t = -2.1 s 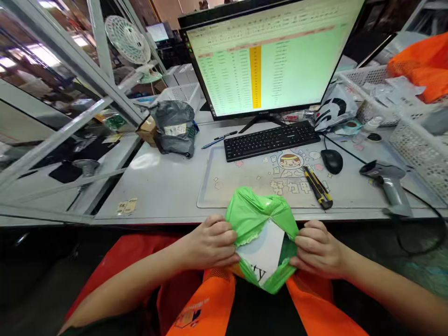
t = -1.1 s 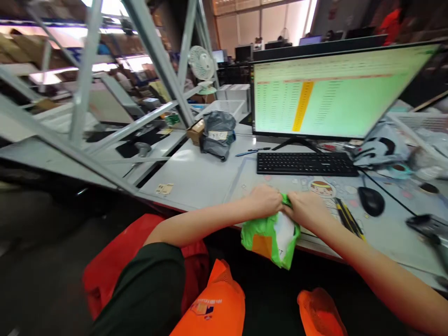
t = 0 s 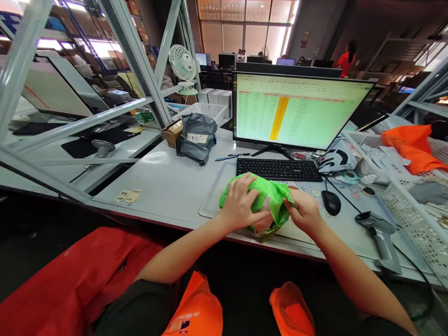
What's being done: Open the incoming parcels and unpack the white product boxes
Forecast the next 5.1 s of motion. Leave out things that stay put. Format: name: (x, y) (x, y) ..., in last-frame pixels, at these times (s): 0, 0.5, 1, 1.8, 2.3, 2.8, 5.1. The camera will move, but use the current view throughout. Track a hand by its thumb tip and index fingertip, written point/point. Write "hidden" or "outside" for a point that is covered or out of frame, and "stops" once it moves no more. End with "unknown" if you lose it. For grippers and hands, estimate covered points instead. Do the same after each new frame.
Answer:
green plastic mailer bag: (262, 201) (259, 201) (252, 217) (241, 191) (256, 197) (243, 199) outside
white product box: (263, 217) (264, 216) (263, 224) (258, 205) (244, 205) (229, 212) hidden
left hand: (266, 208)/(256, 196) (260, 199)/(257, 204) (214, 209)/(217, 217) (265, 215)/(266, 200) (242, 214)/(246, 195) (215, 211)/(208, 198) unknown
right hand: (283, 199)/(287, 209) (279, 199)/(279, 199) (299, 205)/(302, 217) (277, 194)/(272, 194) (262, 211)/(261, 203) (266, 216)/(264, 217) unknown

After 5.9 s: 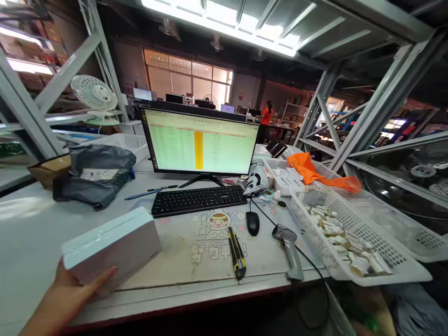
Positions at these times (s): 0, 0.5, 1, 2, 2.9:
white product box: (115, 250) (172, 202) (173, 208) (175, 253) (170, 256)
grey barcode scanner: (288, 247) (288, 247) (285, 256) (271, 242) (271, 242)
left hand: (117, 261)/(85, 246) (162, 202)/(163, 197) (161, 208)/(159, 203) (168, 232)/(184, 232) (162, 235)/(179, 231)

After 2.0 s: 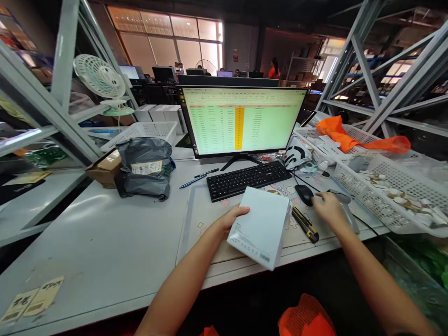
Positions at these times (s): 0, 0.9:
right hand: (317, 197)/(319, 195) (268, 185)/(267, 175)

